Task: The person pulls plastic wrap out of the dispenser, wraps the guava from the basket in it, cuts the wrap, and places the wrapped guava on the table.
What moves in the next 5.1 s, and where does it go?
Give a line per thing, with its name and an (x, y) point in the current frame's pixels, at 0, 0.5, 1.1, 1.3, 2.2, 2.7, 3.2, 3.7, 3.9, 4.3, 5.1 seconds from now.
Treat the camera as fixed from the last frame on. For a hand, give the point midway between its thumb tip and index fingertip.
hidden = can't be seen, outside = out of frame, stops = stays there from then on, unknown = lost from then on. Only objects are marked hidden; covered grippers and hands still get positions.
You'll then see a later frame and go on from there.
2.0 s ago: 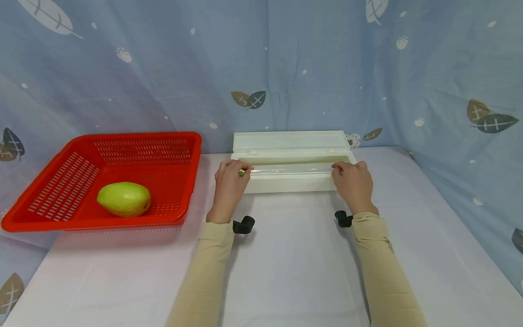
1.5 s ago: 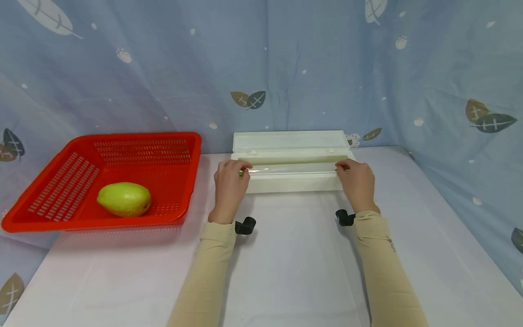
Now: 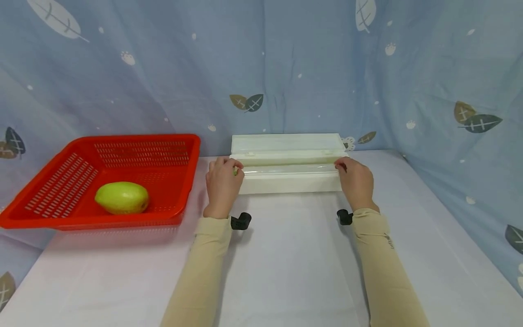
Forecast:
left hand: (237, 169) (237, 168) (238, 168) (239, 168) (238, 165) (238, 163) (239, 163) (239, 161) (238, 161) stops
right hand: (337, 165) (338, 163) (339, 163) (339, 165) (341, 164) (343, 161) (343, 160) (345, 159) (345, 158) stops

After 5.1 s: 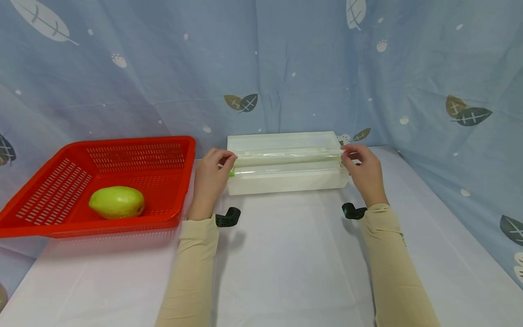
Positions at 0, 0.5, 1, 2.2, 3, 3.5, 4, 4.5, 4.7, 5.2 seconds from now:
left hand: (232, 157) (232, 157) (232, 155) (231, 150) (230, 149) (230, 147) (230, 145) stops
right hand: (342, 151) (342, 152) (341, 151) (347, 146) (344, 147) (346, 145) (348, 142) (351, 142) (352, 141) (355, 140)

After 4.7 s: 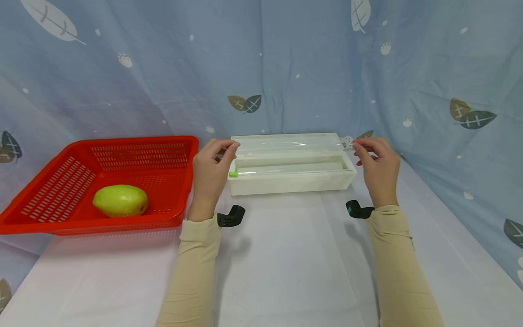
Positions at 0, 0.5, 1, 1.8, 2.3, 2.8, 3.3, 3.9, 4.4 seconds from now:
right hand: (355, 142) (359, 142) (360, 143) (353, 144) (355, 148) (362, 151) (366, 145) (368, 138) (369, 140)

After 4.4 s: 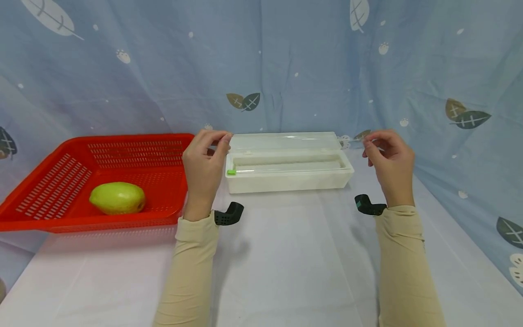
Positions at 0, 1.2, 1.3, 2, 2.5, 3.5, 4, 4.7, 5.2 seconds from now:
right hand: (367, 139) (366, 135) (367, 134) (373, 133) (376, 131) (382, 129) (384, 129) (387, 128) (392, 126)

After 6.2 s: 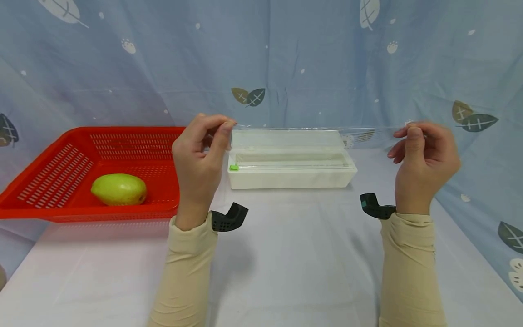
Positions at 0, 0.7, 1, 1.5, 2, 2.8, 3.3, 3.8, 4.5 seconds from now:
clear plastic wrap: (305, 146) (306, 147) (306, 147) (308, 147) (309, 147) (312, 148) (312, 151) (316, 156) (317, 186)
left hand: (228, 123) (228, 123) (227, 123) (225, 121) (222, 121) (221, 122) (222, 127) (230, 135) (239, 189)
right hand: (412, 124) (418, 126) (421, 125) (425, 125) (436, 125) (447, 127) (444, 133) (449, 147) (436, 198)

